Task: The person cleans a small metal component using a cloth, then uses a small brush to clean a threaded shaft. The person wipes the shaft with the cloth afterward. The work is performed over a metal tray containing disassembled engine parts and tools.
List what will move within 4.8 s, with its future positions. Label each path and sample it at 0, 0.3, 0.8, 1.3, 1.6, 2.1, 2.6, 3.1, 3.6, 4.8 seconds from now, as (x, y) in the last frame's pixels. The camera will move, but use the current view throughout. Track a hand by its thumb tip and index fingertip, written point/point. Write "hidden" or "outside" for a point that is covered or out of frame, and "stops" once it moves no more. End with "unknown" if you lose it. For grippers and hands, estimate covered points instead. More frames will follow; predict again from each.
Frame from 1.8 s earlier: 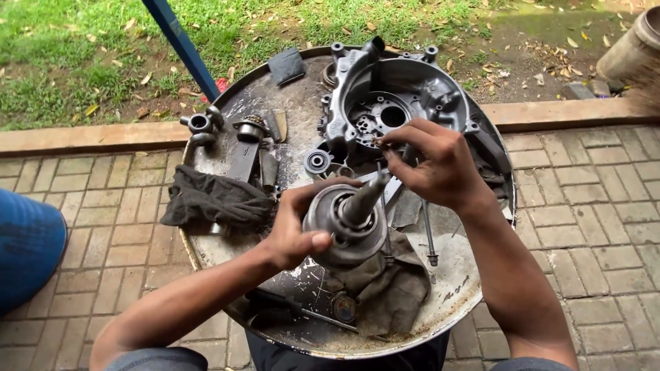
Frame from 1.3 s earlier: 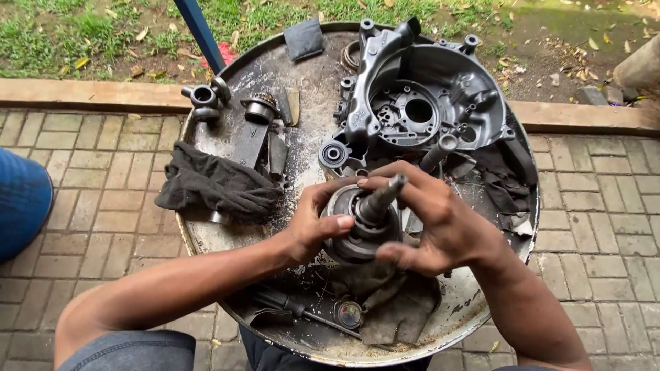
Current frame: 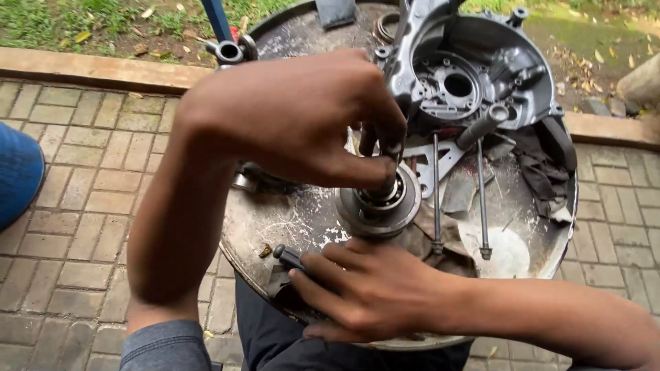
steel crankshaft with connecting rod: (377, 199) (374, 176) (380, 183) (383, 183) (381, 188) (382, 206) (380, 209) (381, 201) (388, 211) (390, 253)
folded piece of gray sandpaper: hidden hidden (340, 278) (484, 172) (482, 176) hidden hidden hidden (441, 179) hidden
left hand: (390, 168)/(349, 162) (390, 130)/(370, 148) (450, 118)/(463, 118) (433, 114)/(462, 87) (434, 118)/(475, 84) (455, 138)/(500, 107) (448, 149)/(472, 142) (417, 147)/(437, 142) (334, 155)/(345, 152) (326, 161)/(337, 160)
right hand: (298, 332)/(298, 273) (302, 276)/(300, 267) (386, 298)/(369, 281) (508, 204)/(504, 169) (504, 183)/(502, 115) (442, 139)/(445, 167) (460, 142)/(441, 132) (431, 168)/(445, 178) (423, 157)/(428, 158) unknown

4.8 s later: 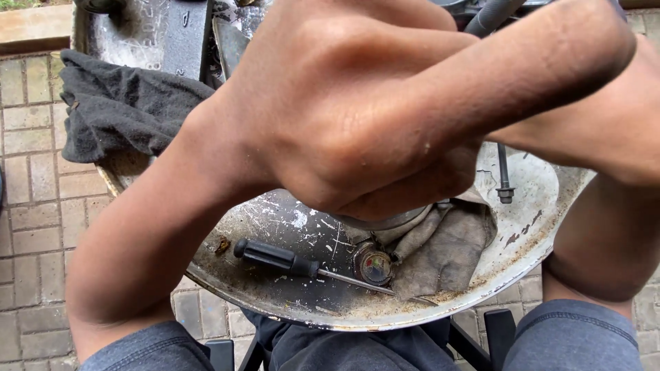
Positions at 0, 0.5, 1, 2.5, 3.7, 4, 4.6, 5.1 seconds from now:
steel crankshaft with connecting rod: (387, 217) (386, 206) (384, 193) (411, 191) (402, 203) (400, 205) (394, 182) (387, 198)
folded piece of gray sandpaper: hidden hidden (517, 102) hidden hidden (457, 182) (469, 147) (454, 165)
left hand: (284, 113)/(299, 108) (273, 119)/(286, 112) (292, 123)/(305, 115) (294, 137)/(304, 130) (292, 119)/(302, 115) (302, 129)/(311, 125) (310, 129)/(317, 125) (465, 125)/(447, 110)

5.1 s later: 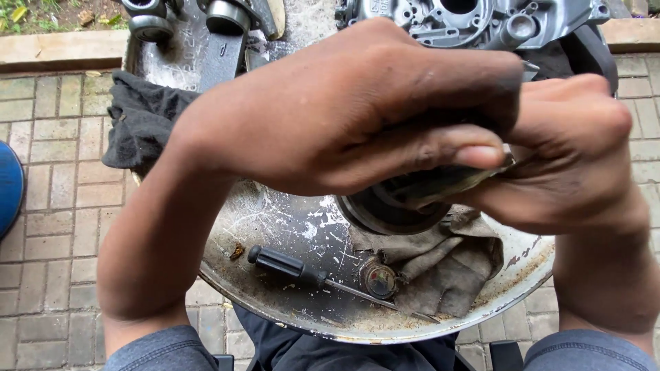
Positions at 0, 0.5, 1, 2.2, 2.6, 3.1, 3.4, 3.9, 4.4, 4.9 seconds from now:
steel crankshaft with connecting rod: (394, 204) (391, 218) (399, 194) (430, 215) (427, 225) (400, 221) (385, 207) (380, 171) stops
folded piece of gray sandpaper: (454, 185) (447, 184) (450, 144) (540, 149) (502, 141) (493, 126) (487, 118) (476, 100) (446, 123) (437, 116)
left hand: (455, 146)/(445, 135) (482, 164)/(456, 143) (480, 112)/(463, 114) (507, 275)/(500, 250) (495, 278)/(484, 255) (474, 174)/(451, 170) (467, 144)/(509, 101) (455, 60)/(410, 69) (472, 73)/(418, 63) (460, 66)/(412, 58)
right hand: (428, 165)/(484, 156) (425, 158)/(490, 166) (401, 166)/(426, 129) (512, 193)/(481, 146) (468, 142)/(476, 116) (457, 130)/(480, 80) (458, 89)/(496, 74) (462, 126)/(469, 109) (451, 118)/(458, 107) (443, 169)/(438, 147)

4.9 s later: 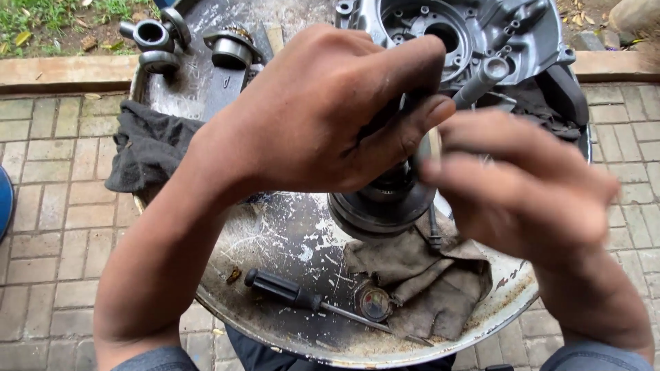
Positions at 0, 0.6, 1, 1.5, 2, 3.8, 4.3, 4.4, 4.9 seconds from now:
steel crankshaft with connecting rod: (381, 200) (382, 205) (374, 229) (381, 205) (376, 223) (390, 221) (382, 228) (378, 223) (375, 218)
folded piece of gray sandpaper: (428, 149) (437, 134) (445, 130) (454, 125) (436, 191) (443, 198) (448, 227) (447, 230) (441, 245)
left hand: (447, 110)/(406, 102) (462, 137)/(391, 125) (471, 177)/(406, 149) (449, 125)/(410, 116) (440, 153)/(399, 142) (454, 182)/(380, 166) (461, 178)/(382, 162) (472, 171)/(391, 156) (483, 161)/(402, 151)
right hand: (434, 196)/(429, 176) (430, 188)/(430, 178) (452, 185)/(454, 204) (433, 172)/(435, 174) (442, 207)/(436, 198) (447, 206)/(446, 206) (469, 214)/(459, 231) (482, 206)/(479, 200) (517, 279)/(446, 250)

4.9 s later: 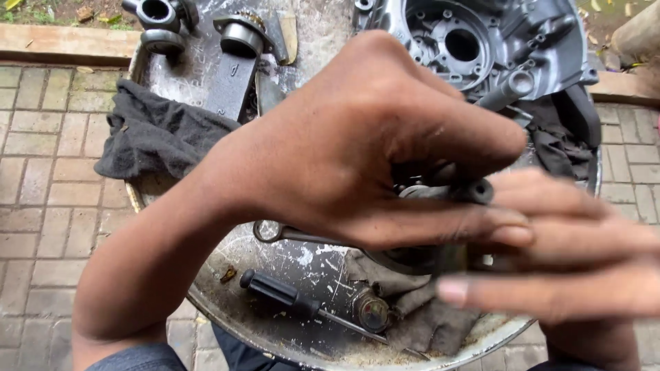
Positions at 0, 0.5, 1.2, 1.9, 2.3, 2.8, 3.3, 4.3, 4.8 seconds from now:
steel crankshaft with connecting rod: (410, 250) hidden hidden (420, 252) (416, 270) (412, 250) (399, 245) (410, 268) (428, 271)
folded piece of gray sandpaper: (452, 260) hidden hidden (477, 217) (456, 276) (452, 259) (449, 242) (460, 256) (448, 242)
right hand: (531, 303)/(457, 266) (499, 220)/(481, 238) (524, 238)/(489, 256) (481, 244)/(459, 241) (509, 297)/(468, 268) (501, 260)/(479, 253) (487, 254)/(476, 242) (502, 258)/(484, 250) (479, 252)/(463, 244)

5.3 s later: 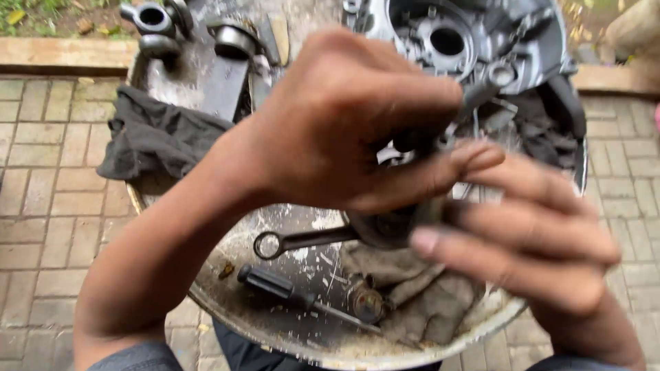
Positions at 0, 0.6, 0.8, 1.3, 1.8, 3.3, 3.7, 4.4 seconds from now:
steel crankshaft with connecting rod: (392, 218) (422, 215) (418, 212) (422, 212) (413, 197) (430, 222) (427, 215) (421, 205)
folded piece of gray sandpaper: (429, 213) (476, 119) (494, 105) hidden hidden (477, 164) (478, 143) hidden
left hand: (494, 146)/(416, 139) (514, 201)/(470, 162) (506, 174)/(496, 135) (498, 173)/(460, 139) (481, 135)/(433, 120) (484, 167)/(452, 149) (482, 158)/(458, 139) (495, 144)/(464, 124)
right hand: (475, 191)/(468, 153) (483, 168)/(492, 131) (493, 146)/(503, 129) (479, 175)/(490, 135) (457, 143)/(461, 131) (454, 190)/(485, 156) (463, 181)/(484, 148) (454, 147)/(470, 132)

